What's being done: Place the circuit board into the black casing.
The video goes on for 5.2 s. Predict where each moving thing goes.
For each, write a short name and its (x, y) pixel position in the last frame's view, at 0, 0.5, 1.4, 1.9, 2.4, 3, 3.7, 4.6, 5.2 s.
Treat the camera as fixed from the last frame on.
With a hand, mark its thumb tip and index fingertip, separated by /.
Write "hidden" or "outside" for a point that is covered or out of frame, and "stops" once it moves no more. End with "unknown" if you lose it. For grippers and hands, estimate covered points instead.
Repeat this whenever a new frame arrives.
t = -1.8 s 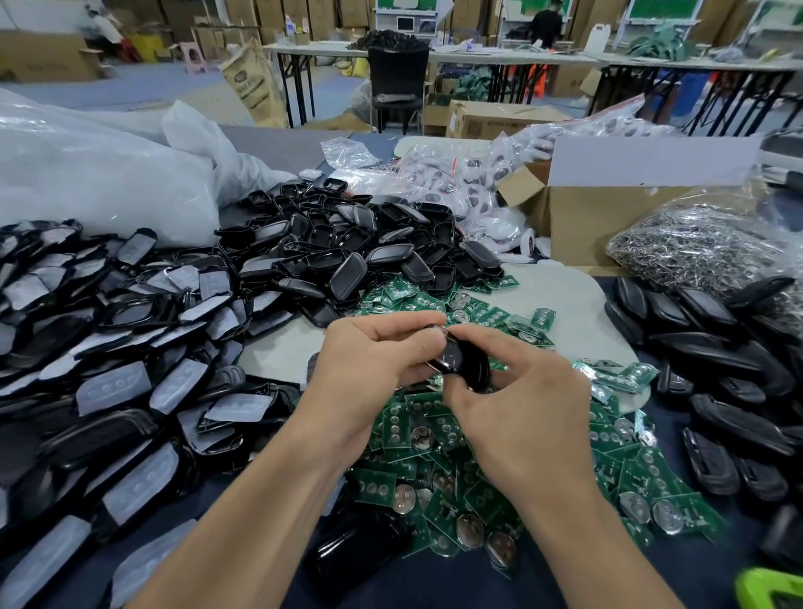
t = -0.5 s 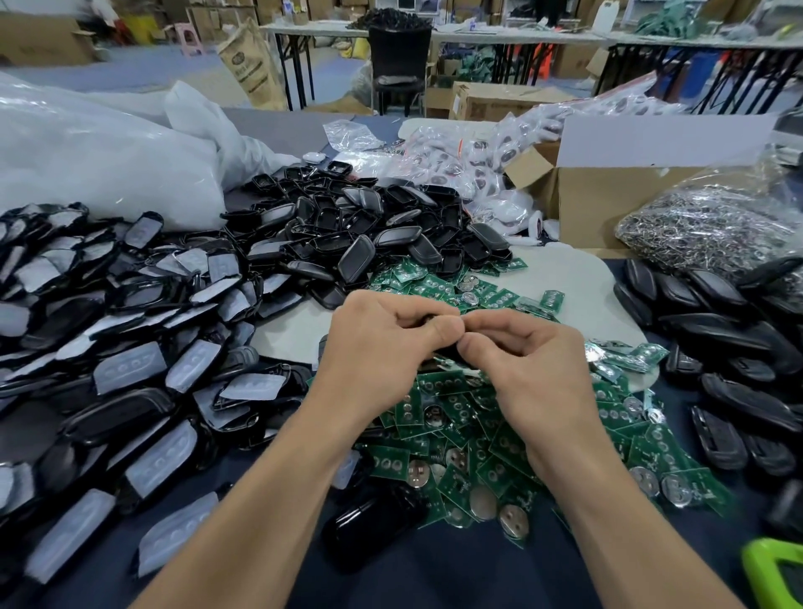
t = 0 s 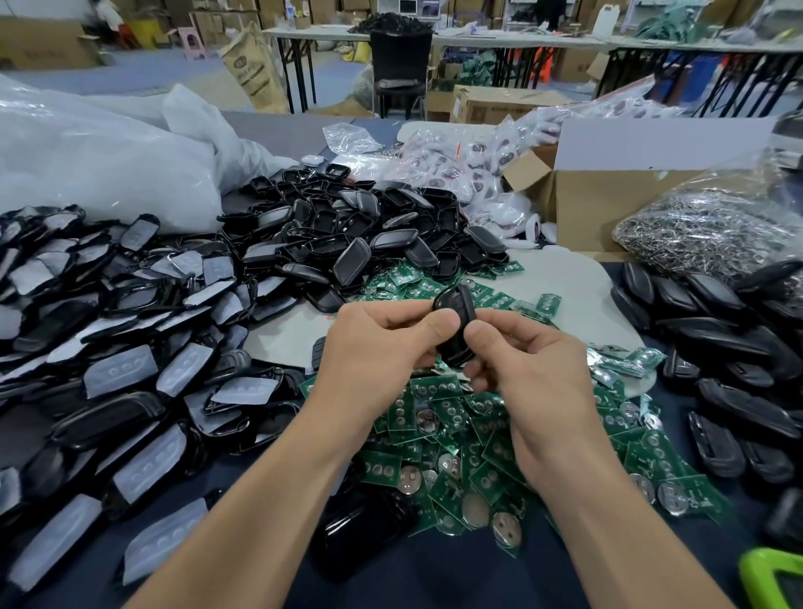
assembled black key fob: (453, 323) (441, 340) (451, 323) (580, 276) hidden hidden hidden hidden hidden
black casing half: (353, 261) (353, 261) (353, 261) (353, 261) (353, 261) (353, 261) (438, 329) stops
left hand: (450, 310)/(455, 304) (440, 311)/(460, 320) (446, 327)/(454, 324) (440, 300)/(447, 297) (360, 272)/(373, 280) (346, 267)/(325, 222) (422, 324)/(446, 304) (427, 324)/(454, 311) (426, 340)/(455, 317)
right hand: (463, 330)/(463, 321) (448, 348)/(441, 331) (449, 345)/(438, 334) (580, 296)/(555, 290) (419, 351)/(415, 313) (457, 354)/(452, 349) (505, 312)/(501, 320) (483, 325)/(493, 307) (483, 322)/(495, 307)

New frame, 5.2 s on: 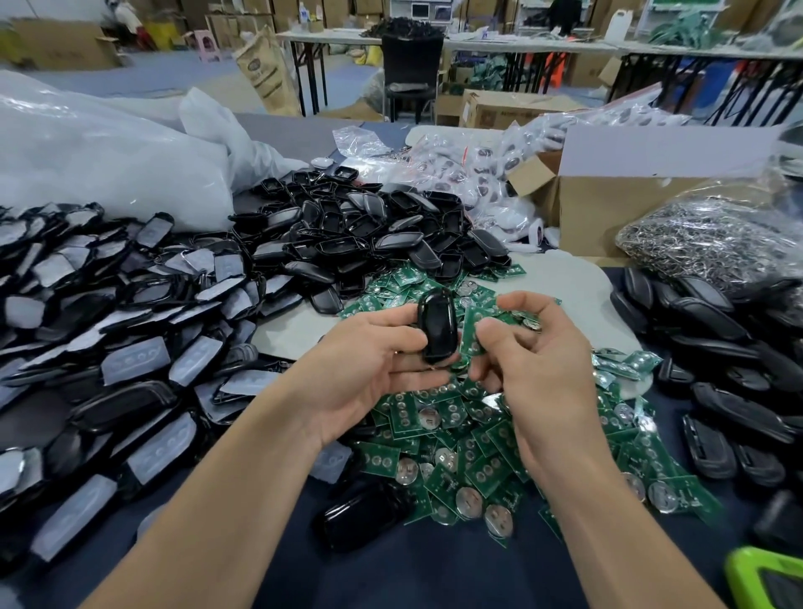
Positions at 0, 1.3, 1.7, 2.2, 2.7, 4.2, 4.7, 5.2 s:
black casing half: (437, 325) (446, 332) (447, 334) (443, 334) (444, 338) (437, 323) (443, 327) (392, 305)
green circuit board: (473, 331) (456, 341) (455, 346) (453, 348) (454, 349) (439, 330) (444, 332) (395, 306)
left hand: (425, 339)/(454, 318) (444, 340)/(450, 328) (449, 331)/(458, 339) (451, 330)/(453, 329) (452, 333)/(464, 335) (427, 322)/(437, 329) (434, 333)/(440, 323) (399, 315)/(402, 304)
right hand: (480, 323)/(493, 308) (460, 335)/(465, 327) (459, 336)/(462, 332) (459, 337)/(459, 331) (459, 337)/(460, 325) (443, 339)/(446, 332) (451, 339)/(454, 321) (438, 337)/(438, 321)

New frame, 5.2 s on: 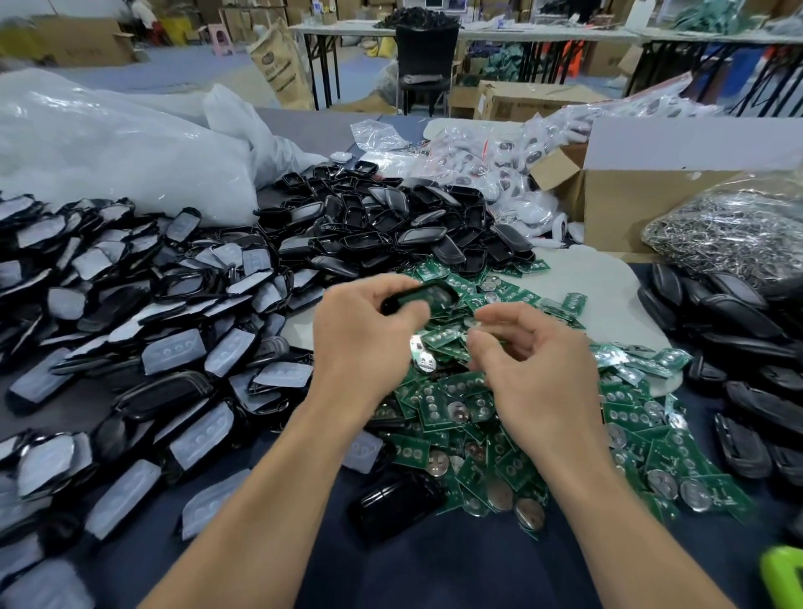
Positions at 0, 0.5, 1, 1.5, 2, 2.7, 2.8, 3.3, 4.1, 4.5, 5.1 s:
black casing half: (420, 299) (259, 258) (251, 255) (412, 312) (392, 301) (398, 304) (400, 306) (407, 312) (411, 313) (416, 315) (417, 310)
green circuit board: (423, 300) (259, 254) (251, 251) (415, 308) (394, 298) (400, 302) (403, 304) (409, 310) (412, 310) (419, 313) (419, 307)
black cover with gray button pad: (284, 375) (298, 360) (341, 315) (440, 350) (438, 332) (452, 327) (454, 330) (456, 333) stops
left hand: (427, 309)/(431, 298) (265, 270)/(272, 256) (257, 264)/(259, 249) (422, 308)/(428, 317) (420, 315)/(422, 311) (428, 317)/(434, 309) (431, 321)/(435, 313) (428, 323)/(438, 318) (430, 325)/(436, 326) (438, 330)/(445, 329) (438, 323)/(445, 321)
right hand: (467, 331)/(468, 315) (278, 369)/(301, 347) (350, 314)/(347, 319) (445, 343)/(432, 351) (450, 352)/(479, 311) (467, 339)/(495, 327) (470, 336)/(493, 329) (471, 333)/(471, 326) (462, 327)/(457, 321) (463, 325)/(470, 342) (460, 323)/(467, 316)

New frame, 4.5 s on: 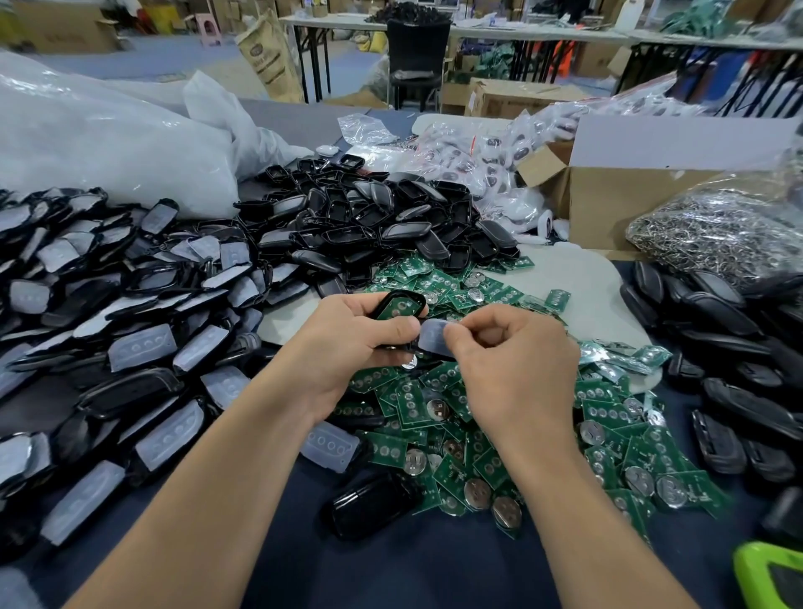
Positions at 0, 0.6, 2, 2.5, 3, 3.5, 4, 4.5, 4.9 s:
black casing half: (397, 311) (397, 306) (391, 298) (382, 298) (370, 302) (374, 302) (371, 299) (372, 299) (365, 295)
green circuit board: (399, 309) (399, 303) (392, 297) (382, 295) (371, 298) (374, 299) (371, 295) (372, 296) (365, 293)
black cover with gray button pad: (437, 338) (433, 333) (438, 331) (444, 320) (431, 324) (434, 323) (434, 325) (433, 325) (428, 316)
left hand: (419, 326)/(425, 325) (418, 319)/(425, 317) (428, 315)/(426, 304) (441, 317)/(444, 313) (426, 308)/(395, 339) (435, 328)/(412, 330) (425, 319)/(422, 311) (420, 320)/(418, 310) (420, 311)/(392, 331)
right hand: (443, 322)/(450, 338) (440, 319)/(446, 312) (446, 334)/(445, 325) (447, 325)/(437, 333) (427, 334)/(431, 325) (429, 336)/(435, 325) (430, 334)/(431, 321) (432, 328)/(436, 316) (404, 357)/(425, 328)

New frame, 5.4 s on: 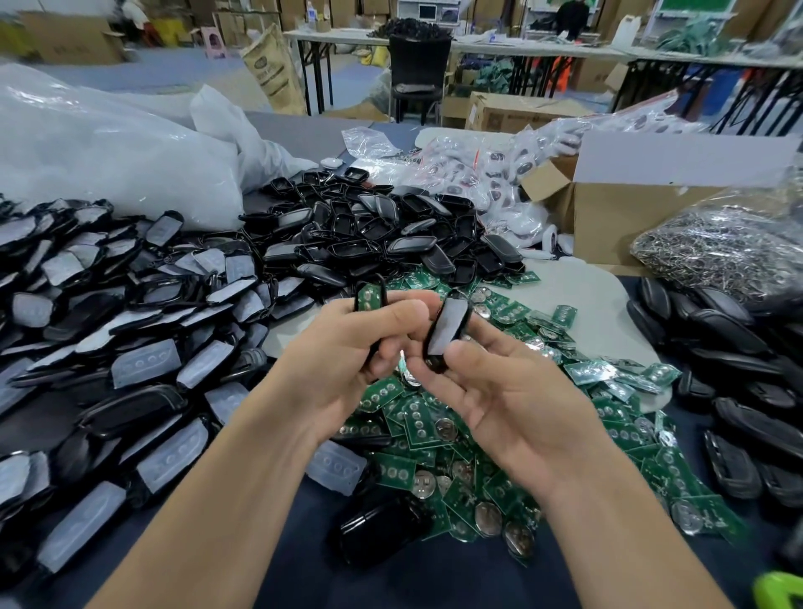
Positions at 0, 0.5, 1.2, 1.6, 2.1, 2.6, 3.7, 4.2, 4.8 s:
black casing half: (369, 306) (376, 311) (387, 311) (389, 313) (380, 309) (379, 310) (414, 312) (422, 323) (445, 329)
green circuit board: (369, 300) (378, 310) (389, 311) (390, 313) (380, 307) (379, 307) (417, 306) (424, 316) hidden
black cover with gray button pad: (447, 330) (433, 354) (437, 352) (441, 354) (444, 353) (440, 355) (452, 327) (445, 328) (452, 330)
left hand: (433, 317)/(443, 304) (431, 329)/(420, 324) (430, 325)/(408, 338) (434, 328)/(411, 343) (434, 326)/(414, 346) (432, 330)/(407, 352) (420, 309)/(452, 298) (443, 321)/(464, 297) (437, 339)/(446, 309)
right hand: (437, 355)/(421, 314) (422, 367)/(402, 342) (433, 371)/(417, 347) (431, 356)/(420, 356) (461, 334)/(424, 343) (454, 339)/(409, 348) (456, 335)/(442, 309) (438, 346)/(436, 318) (445, 339)/(444, 318)

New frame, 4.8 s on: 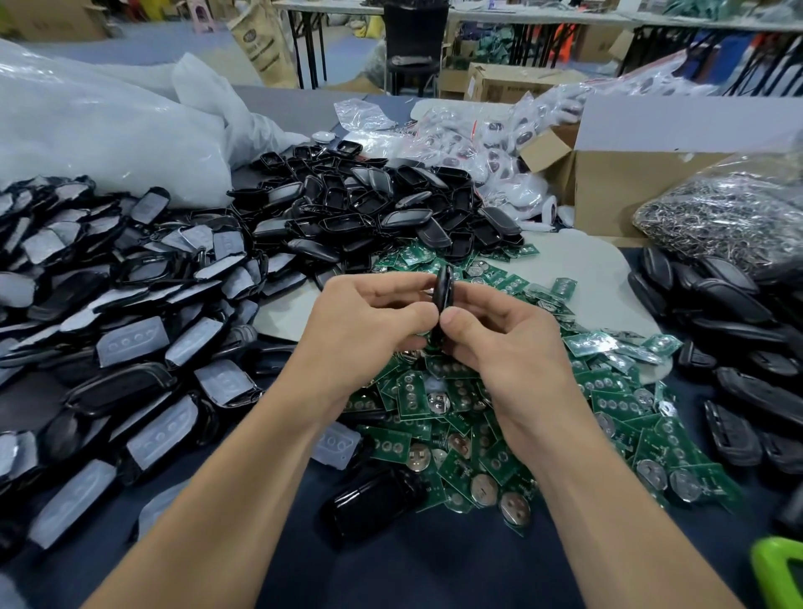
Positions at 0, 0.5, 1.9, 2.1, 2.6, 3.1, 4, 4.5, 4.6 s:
black casing half: (439, 303) (434, 309) (429, 305) (429, 300) (427, 335) (430, 320) (426, 303) (410, 297) (399, 298)
black cover with gray button pad: (447, 303) (441, 309) (436, 305) (435, 300) (433, 332) (435, 318) (434, 302) (457, 308) (457, 310)
left hand: (431, 313)/(440, 282) (438, 325)/(443, 282) (434, 321)/(444, 290) (432, 297)/(438, 276) (413, 305)/(427, 307) (403, 291)/(430, 289) (427, 315)/(434, 279) (393, 286)/(420, 278) (380, 281)/(411, 280)
right hand: (439, 312)/(438, 290) (434, 342)/(434, 297) (421, 339)/(417, 292) (420, 333)/(417, 303) (417, 350)/(406, 314) (418, 344)/(401, 274) (421, 328)/(407, 285) (462, 315)/(437, 304) (460, 311)/(434, 305)

